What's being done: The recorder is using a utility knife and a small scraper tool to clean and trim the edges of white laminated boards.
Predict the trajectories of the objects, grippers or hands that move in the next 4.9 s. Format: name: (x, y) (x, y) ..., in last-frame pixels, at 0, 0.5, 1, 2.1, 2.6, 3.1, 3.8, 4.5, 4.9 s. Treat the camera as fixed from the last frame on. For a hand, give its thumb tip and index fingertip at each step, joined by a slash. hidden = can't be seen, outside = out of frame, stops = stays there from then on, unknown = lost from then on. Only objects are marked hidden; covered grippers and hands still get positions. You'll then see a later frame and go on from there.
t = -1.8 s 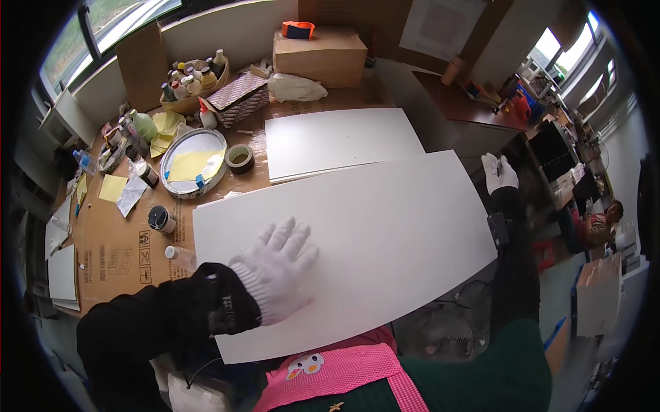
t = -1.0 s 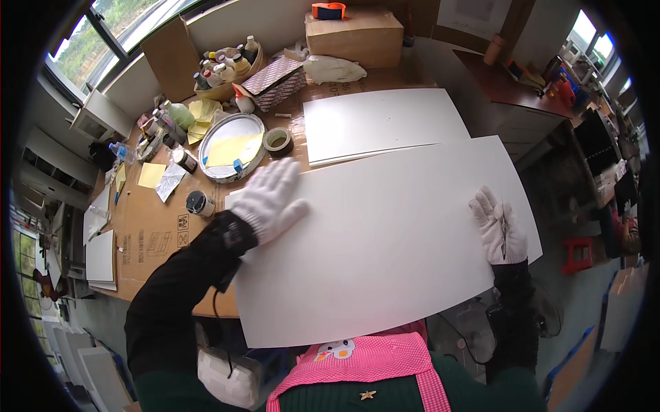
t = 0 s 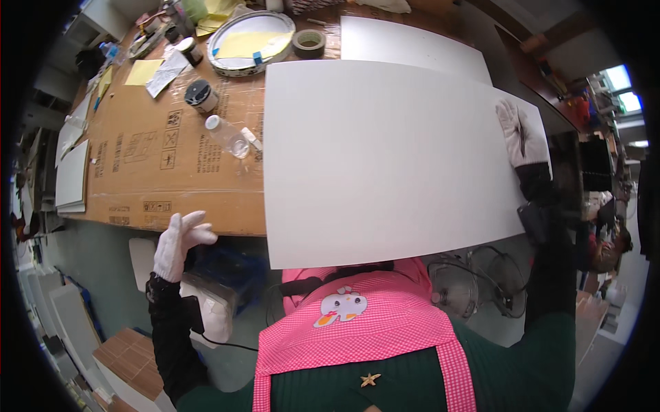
black utility knife: (521, 134) hidden hidden (415, 258) (415, 256) (411, 256) (434, 250) (368, 251) (386, 234)
left hand: (174, 215)/(203, 215) (181, 160)/(212, 157) (162, 196)/(195, 175) unknown
right hand: (517, 108)/(503, 98) (356, 283)/(324, 278) (399, 260)/(379, 271) (415, 263)/(418, 255) (416, 262)/(418, 254) (415, 264)/(415, 255) (424, 233)/(430, 236) (359, 241)/(373, 244) (368, 217)/(374, 218)

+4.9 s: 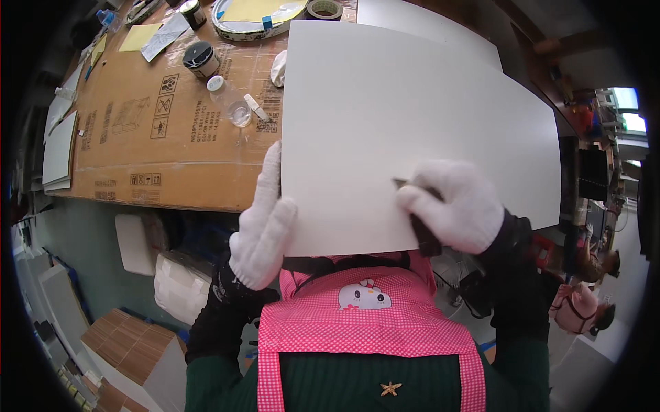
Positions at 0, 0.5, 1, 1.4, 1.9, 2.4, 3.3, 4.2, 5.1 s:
large white laminated board: (421, 142) (425, 134) (425, 133) (433, 133) (433, 133) (433, 135) (437, 134) (426, 145) (426, 145)
black utility knife: (420, 221) (423, 197) (304, 200) (353, 194) (399, 176) (399, 166) (352, 152) (541, 159) (432, 203)
left hand: (288, 192)/(281, 146) (294, 201)/(276, 145) (299, 204)/(286, 150) (312, 226)/(282, 151) (309, 221)/(279, 151) (308, 220)/(279, 150) (310, 226)/(282, 152) (433, 281)/(462, 239) (377, 165)/(367, 84)
right hand: (403, 200)/(406, 201) (407, 173)/(414, 180) (321, 194)/(336, 191) (345, 155)/(362, 159) (377, 150)/(391, 157) (374, 140)/(388, 147) (330, 114)/(344, 115) (546, 135)/(539, 140) (458, 162)/(420, 133)

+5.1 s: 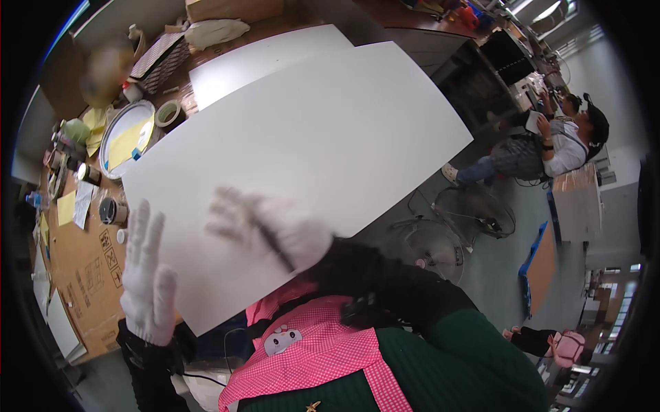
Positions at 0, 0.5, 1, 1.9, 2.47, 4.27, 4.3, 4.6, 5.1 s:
large white laminated board: (304, 170) (304, 170) (292, 171) (266, 150) (227, 37) (272, 192) (270, 193) (268, 196) (271, 199)
black utility knife: (270, 242) (365, 121) (414, 56) (384, 34) hidden (449, 198) (431, 209) (410, 213) (421, 205)
left hand: (161, 272)/(149, 214) (170, 225)/(154, 183) (153, 230)/(128, 209) (63, 256)/(70, 240) unknown
right hand: (262, 197)/(228, 196) (351, 93)/(334, 97) (416, 35)/(408, 44) (378, 16)/(374, 25) outside (444, 191)/(442, 189) (426, 204)/(424, 198) (411, 206)/(411, 197) (423, 204)/(420, 195)

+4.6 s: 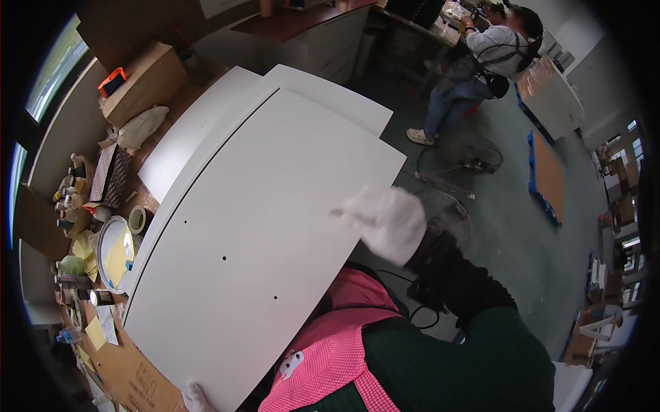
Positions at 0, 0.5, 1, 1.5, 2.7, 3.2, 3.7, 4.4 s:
black utility knife: (361, 218) (368, 207) (428, 145) (414, 168) (416, 178) (416, 176) (418, 172) (430, 131)
right hand: (358, 212)/(355, 204) (369, 205)/(364, 197) (414, 152)/(410, 140) (406, 174)/(398, 162) (407, 178)/(401, 167) (406, 178)/(401, 165) (407, 175)/(402, 163) (420, 137)/(418, 130)

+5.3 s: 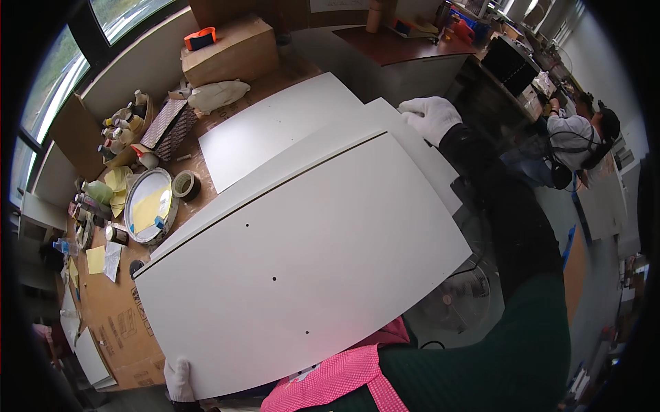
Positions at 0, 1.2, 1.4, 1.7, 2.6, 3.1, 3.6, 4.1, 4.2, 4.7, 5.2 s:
large white laminated board: (299, 268) (293, 266) (285, 266) (285, 266) (270, 277) (244, 303) (260, 293) (279, 275) (283, 273) (253, 300) (243, 304)
black utility knife: (415, 113) hidden hidden hidden (312, 143) (266, 202) (219, 272) (262, 303) (259, 363) (266, 246) (200, 284)
left hand: (179, 359)/(178, 345) (193, 361)/(191, 348) (203, 363)/(199, 349) (208, 363)/(203, 349) (210, 361)/(205, 346) (220, 367)/(214, 343) (217, 365)/(211, 346) (203, 363)/(203, 345) (200, 362)/(203, 345) (202, 364)/(206, 340) (228, 366)/(235, 353)
right hand: (402, 124)/(398, 116) (373, 119)/(375, 118) (313, 150)/(317, 149) (182, 239)/(184, 238) (310, 142)/(316, 139) (153, 275)/(155, 272) (219, 274)/(212, 261) (267, 301)/(254, 290) (267, 357)/(249, 352) (258, 244)/(253, 227) (202, 288)/(197, 272)

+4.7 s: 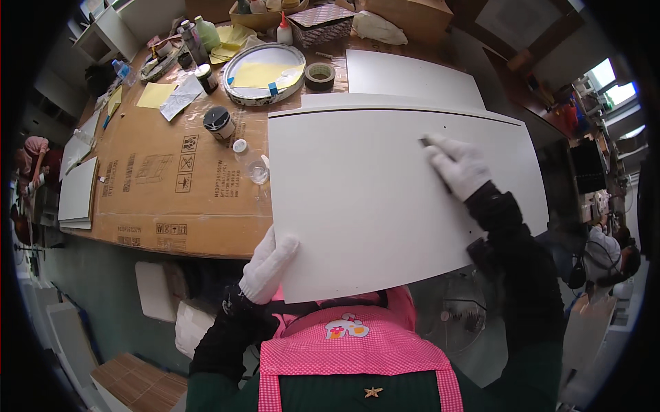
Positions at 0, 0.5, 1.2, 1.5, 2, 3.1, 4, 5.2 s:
large white laminated board: (412, 196) (404, 194) (415, 193) (403, 190) (403, 187) (393, 183) (393, 202) (406, 200)
black utility knife: (437, 163) (358, 152) (406, 127) (319, 133) hidden hidden hidden hidden
left hand: (292, 237)/(298, 216) (315, 255)/(324, 246) (318, 258)/(328, 250) (315, 258)/(326, 250) (308, 256)/(320, 249) (312, 253)/(326, 248) (286, 168)/(296, 189) (284, 149)/(291, 165)
right hand: (437, 155)/(432, 142) (364, 156)/(362, 141) (383, 109)/(387, 100) (333, 127)/(335, 110) (319, 119)/(318, 106) (297, 188)/(265, 174) (332, 243)/(311, 220) (294, 309)/(292, 295)

